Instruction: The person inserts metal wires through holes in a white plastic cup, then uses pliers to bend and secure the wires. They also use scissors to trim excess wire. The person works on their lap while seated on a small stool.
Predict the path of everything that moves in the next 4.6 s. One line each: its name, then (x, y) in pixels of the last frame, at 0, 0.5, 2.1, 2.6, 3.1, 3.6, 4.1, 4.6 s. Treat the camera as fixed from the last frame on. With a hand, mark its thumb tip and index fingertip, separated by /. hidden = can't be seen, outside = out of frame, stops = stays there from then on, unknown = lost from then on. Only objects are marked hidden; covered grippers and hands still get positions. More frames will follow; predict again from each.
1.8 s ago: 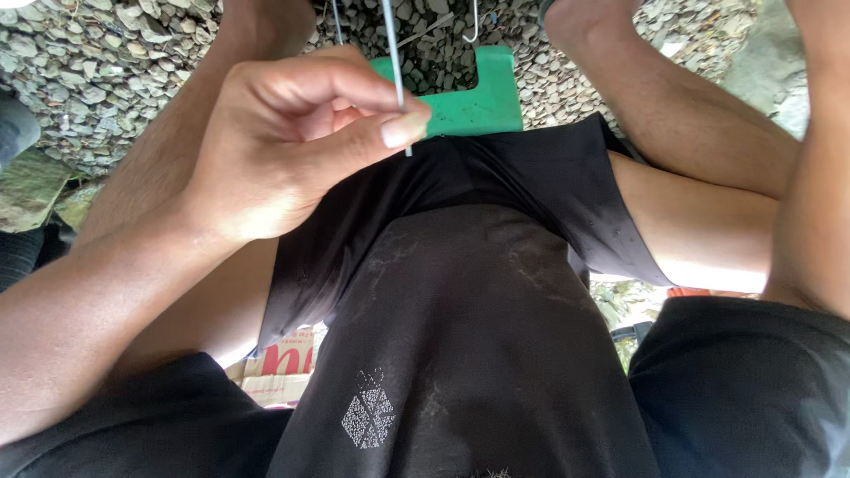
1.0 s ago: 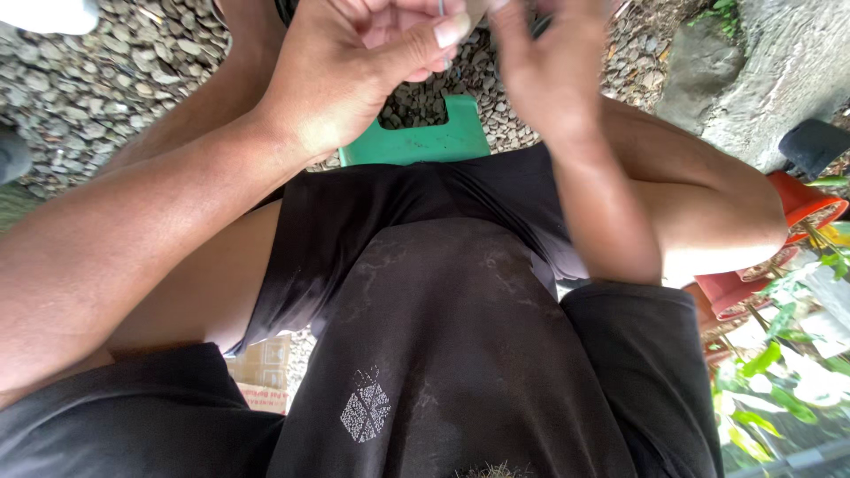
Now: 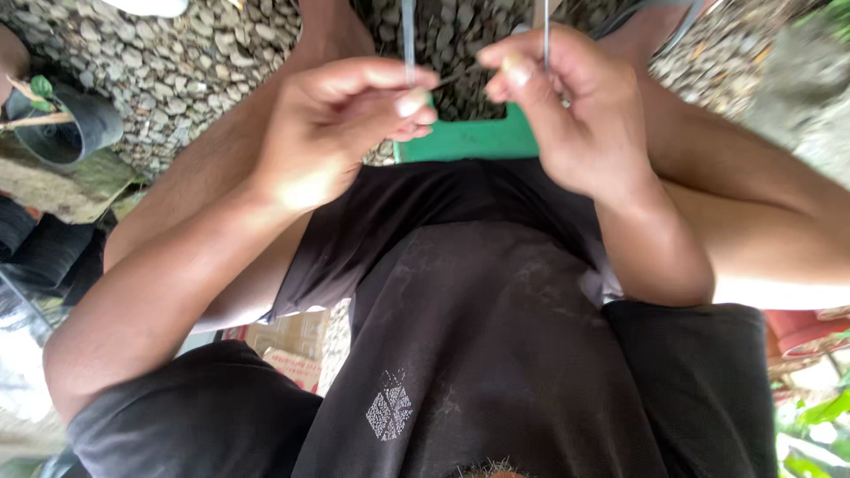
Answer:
three-pronged metal wire hanger: (478, 29) outside outside outside outside (477, 65) outside (445, 2)
white plastic cup: hidden outside outside outside outside (416, 103) (436, 84) (432, 87)
left hand: (408, 108)/(422, 82) (468, 87)/(478, 50) unknown
right hand: (501, 50)/(485, 42) (463, 43)/(452, 7) outside outside outside (477, 39)/(455, 47) outside (439, 21)/(440, 11)

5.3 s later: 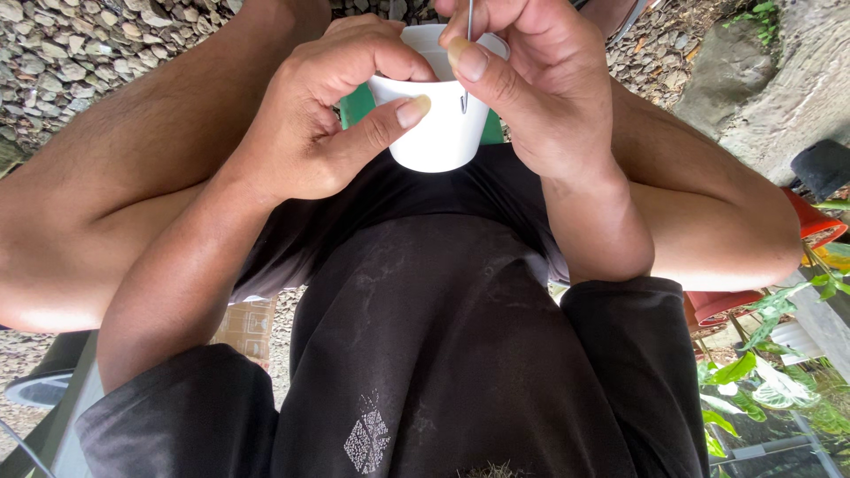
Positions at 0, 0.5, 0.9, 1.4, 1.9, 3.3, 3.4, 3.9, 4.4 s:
three-pronged metal wire hanger: (470, 23) (470, 18) (463, 20) (476, 42) (480, 59) (497, 92) (487, 103) (457, 115) (438, 115)
white plastic cup: (436, 101) (434, 101) (432, 96) (434, 108) (443, 148) (383, 170) (376, 174) (365, 179) (380, 178)
left hand: (422, 111)/(419, 98) (418, 111)/(414, 99) (414, 114)/(415, 101) (429, 132)/(422, 128) (437, 154)/(424, 144) (277, 115)/(324, 147) (264, 114)/(320, 153) (238, 89)/(306, 153) (283, 74)/(325, 141)
right hand: (461, 55)/(459, 41) (459, 55)/(462, 40) (461, 70)/(463, 36) (462, 118)/(468, 102) (481, 133)/(479, 110) (484, 157)/(485, 139) (473, 174)/(477, 153) (451, 182)/(455, 159) (429, 190)/(432, 170)

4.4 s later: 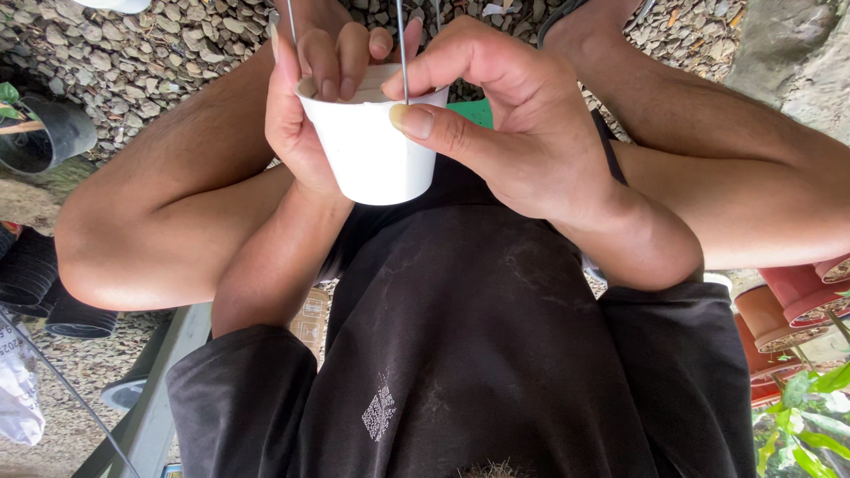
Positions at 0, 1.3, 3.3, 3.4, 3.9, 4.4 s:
three-pronged metal wire hanger: (401, 40) (458, 6) outside outside (476, 38) (477, 33)
white plastic cup: (376, 137) (430, 96) (426, 80) (428, 85) (425, 104) (426, 101)
yellow-handled scissors: hidden hidden outside (730, 51) (531, 153) (529, 153)
left hand: (272, 36)/(318, 101) (439, 103)/(412, 98) (448, 86)/(418, 85) (449, 85)/(420, 87) (441, 90)/(418, 94) (441, 89)/(422, 91)
right hand: (404, 123)/(404, 100) (461, 91)/(463, 72) (746, 3)/outside (670, 100)/(705, 49) (542, 224)/(548, 164) (539, 226)/(546, 165)

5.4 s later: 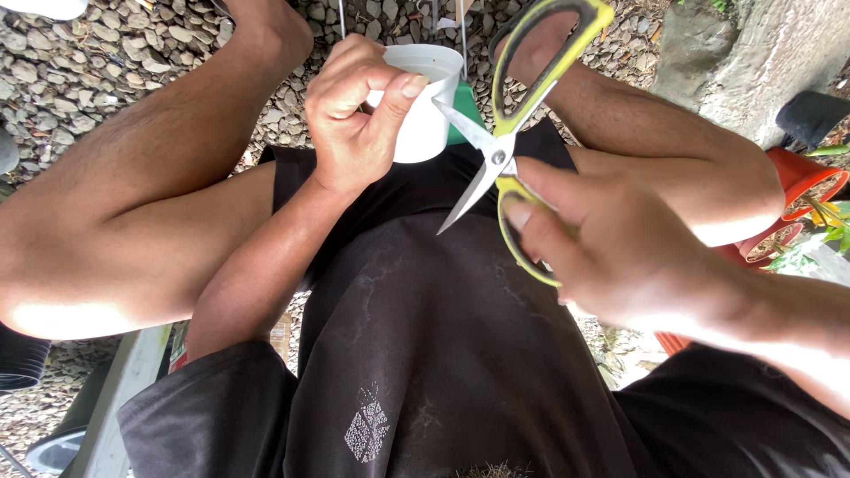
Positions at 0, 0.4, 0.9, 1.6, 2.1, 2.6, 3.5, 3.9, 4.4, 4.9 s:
three-pronged metal wire hanger: (464, 29) (462, 27) (453, 24) (450, 20) (451, 3) outside (420, 34) (418, 26) (450, 33) (470, 32)
white plastic cup: (418, 101) (418, 101) (410, 101) (407, 101) (409, 103) (412, 96) (414, 107) (417, 106) (427, 97) (437, 94)
left hand: (427, 83)/(409, 95) (428, 83)/(410, 94) (417, 80)/(398, 95) (419, 79)/(399, 93) (414, 81)/(391, 97) (408, 80)/(392, 95) (407, 76)/(396, 97) (405, 69)/(400, 96) (435, 65)/(419, 93) (452, 55)/(440, 78)
right hand: (518, 220)/(505, 192) (553, 182)/(535, 135) (512, 217)/(499, 185) (513, 210)/(501, 169) unknown

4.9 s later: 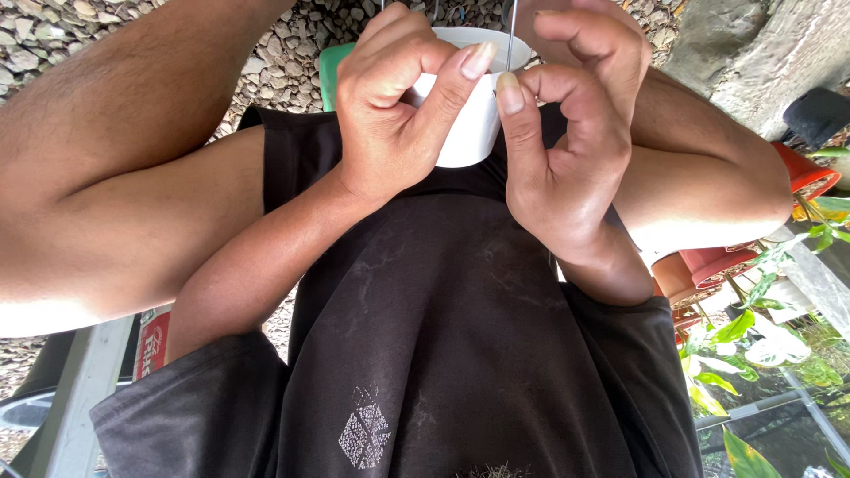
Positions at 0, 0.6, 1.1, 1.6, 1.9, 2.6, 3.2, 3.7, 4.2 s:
three-pronged metal wire hanger: (511, 33) (514, 27) (516, 27) (519, 27) (518, 26) (515, 27) (503, 34) (523, 32) (536, 41)
white plastic cup: (465, 98) (466, 97) (467, 97) (471, 100) (470, 99) (466, 104) (471, 119) (468, 114) (468, 123)
left hand: (489, 58)/(470, 79) (493, 55)/(470, 76) (490, 56)/(471, 76) (493, 60)/(474, 80) (491, 59)/(472, 79) (492, 72)/(483, 82) (489, 89)/(474, 104) (494, 98)/(474, 105) (485, 109)/(463, 120)
right hand: (501, 83)/(514, 90) (500, 81)/(514, 90) (501, 82)/(510, 93) (506, 90)/(518, 100) (507, 87)/(516, 98) (499, 95)/(517, 102) (486, 117)/(509, 90) (493, 117)/(510, 100) (487, 141)/(510, 116)

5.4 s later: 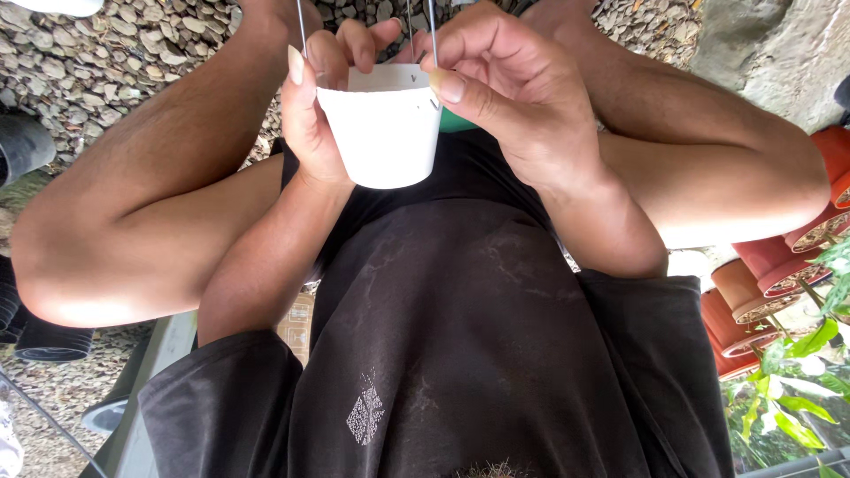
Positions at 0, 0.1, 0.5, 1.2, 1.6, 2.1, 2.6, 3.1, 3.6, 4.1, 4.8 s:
three-pronged metal wire hanger: (433, 29) (430, 33) (419, 37) (448, 42) (448, 39) (443, 38) (458, 44) (453, 45) (466, 44) (466, 48) (470, 56)
white plastic cup: (382, 126) (380, 128) (379, 124) (418, 113) (418, 111) (416, 110) (426, 108) (430, 104) (429, 102) (431, 104) (436, 102)
left hand: (296, 67)/(337, 100) (296, 68)/(335, 106) (288, 58)/(336, 104) (409, 78)/(398, 91) (409, 75)/(399, 91) (409, 72)/(399, 89) (431, 83)/(416, 92) (440, 91)/(421, 99) (438, 84)/(421, 87) (440, 97)/(425, 96) (443, 104)/(430, 100)
right hand: (444, 87)/(442, 70) (435, 83)/(438, 78) (415, 103)/(424, 74) (449, 81)/(451, 69) (449, 73)/(455, 72) (447, 78)/(456, 66) (455, 92)/(441, 70) (449, 93)/(444, 87) (457, 99)/(436, 70) (463, 95)/(438, 74) (466, 102)/(448, 87)

